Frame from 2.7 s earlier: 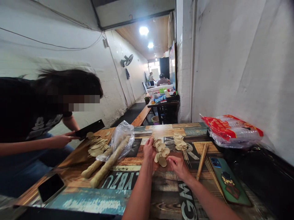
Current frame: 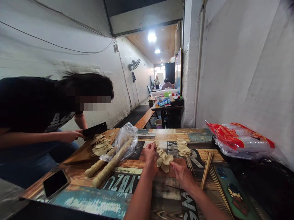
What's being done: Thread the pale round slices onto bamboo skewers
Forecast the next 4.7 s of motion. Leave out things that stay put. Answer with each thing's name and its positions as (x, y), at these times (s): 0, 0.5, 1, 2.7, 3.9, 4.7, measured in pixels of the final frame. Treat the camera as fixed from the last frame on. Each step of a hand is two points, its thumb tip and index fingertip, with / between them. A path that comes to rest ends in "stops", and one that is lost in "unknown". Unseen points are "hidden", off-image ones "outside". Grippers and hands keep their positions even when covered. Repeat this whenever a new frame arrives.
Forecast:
bamboo skewer with pale slices: (164, 156) (165, 155) (166, 154) (164, 159) (171, 151) (174, 149)
pale round slice: (158, 149) (160, 146) (159, 148) (159, 148) (165, 138) (168, 138)
left hand: (156, 142)/(155, 144) (159, 142)/(158, 144) (159, 143)/(157, 142) (159, 144)/(157, 144) (167, 144)/(168, 147) (173, 147)/(174, 150)
right hand: (174, 167)/(169, 165) (174, 166)/(170, 164) (174, 165)/(170, 167) (172, 166)/(168, 169) (174, 159)/(171, 162) (176, 158)/(175, 166)

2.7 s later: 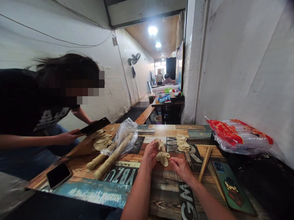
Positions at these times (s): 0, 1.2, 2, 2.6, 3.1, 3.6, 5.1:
bamboo skewer with pale slices: (164, 153) (171, 146) (172, 145) (169, 145) (168, 146) (168, 148) (165, 150)
pale round slice: (159, 143) (165, 133) (168, 134) (162, 135) (162, 135) (162, 138) (161, 141)
left hand: (159, 140)/(157, 140) (167, 139)/(168, 142) (173, 142)/(174, 146) (172, 144)/(170, 145) (168, 141)/(168, 145) unknown
right hand: (171, 160)/(167, 164) (174, 154)/(171, 156) (176, 153)/(174, 160) (175, 155)/(174, 163) (173, 156)/(174, 164) (173, 157)/(174, 165) (171, 159)/(169, 165)

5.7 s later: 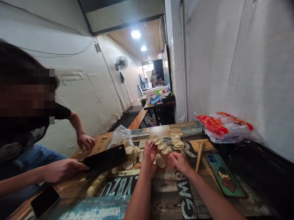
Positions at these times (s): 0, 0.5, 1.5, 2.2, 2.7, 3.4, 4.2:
bamboo skewer with pale slices: (162, 146) (177, 144) stops
bamboo skewer: hidden hidden (200, 141) (194, 137) (193, 136) (180, 140) (162, 154)
pale round slice: hidden hidden hidden hidden hidden (170, 148) (154, 144)
left hand: (149, 139)/(154, 141) (162, 161)/(162, 156) (160, 160)/(163, 159) (188, 160)/(193, 162) (195, 162)/(196, 163) (171, 145)/(170, 144) (153, 142)/(151, 142)
right hand: (171, 155)/(169, 159) (184, 146)/(184, 148) (198, 146)/(198, 150) (194, 141)/(192, 145) (194, 141)/(192, 146) (186, 142)/(183, 142) (167, 160)/(163, 161)

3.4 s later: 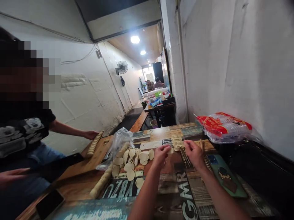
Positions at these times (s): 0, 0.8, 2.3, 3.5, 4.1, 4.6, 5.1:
bamboo skewer: (180, 141) (162, 156) stops
pale round slice: (170, 150) (154, 146) (156, 145) (154, 148) (153, 146) (155, 148) (156, 146)
left hand: (171, 147)/(170, 146) (153, 144)/(151, 144) (157, 144)/(153, 140) (154, 144)/(152, 144) stops
right hand: (185, 142)/(182, 143) (167, 162)/(163, 163) stops

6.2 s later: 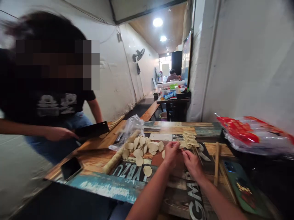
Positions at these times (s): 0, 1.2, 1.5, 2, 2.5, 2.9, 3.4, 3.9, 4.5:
bamboo skewer: (182, 149) (182, 149) (183, 148) (176, 148) (171, 150) stops
pale round slice: (183, 144) (182, 145) (183, 144) (178, 148) (173, 153) stops
pale round slice: hidden (171, 155) (169, 154) (163, 137) (159, 136) (159, 135) (162, 136) (161, 136) (162, 139)
left hand: (181, 143)/(179, 144) (171, 159)/(173, 154) (170, 155)/(171, 152) (164, 137)/(162, 137) (160, 135)/(158, 134) (159, 134)/(159, 135) (163, 135)/(161, 134) (160, 135)/(159, 134) (162, 136)/(161, 136)
right hand: (184, 152)/(181, 155) (186, 152)/(182, 154) (186, 152)/(182, 155) (181, 156)/(178, 159) (178, 160)/(177, 166) stops

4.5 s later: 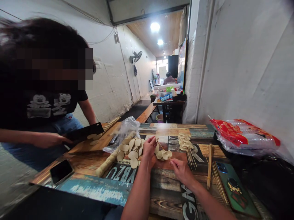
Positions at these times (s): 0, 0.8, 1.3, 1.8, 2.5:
pale round slice: (156, 140) (158, 139) (158, 139) (163, 140) (164, 144)
right hand: (171, 161)/(171, 169) (172, 161)/(170, 167) (173, 161)/(170, 166) (174, 158)/(170, 162) (171, 159)/(170, 165)

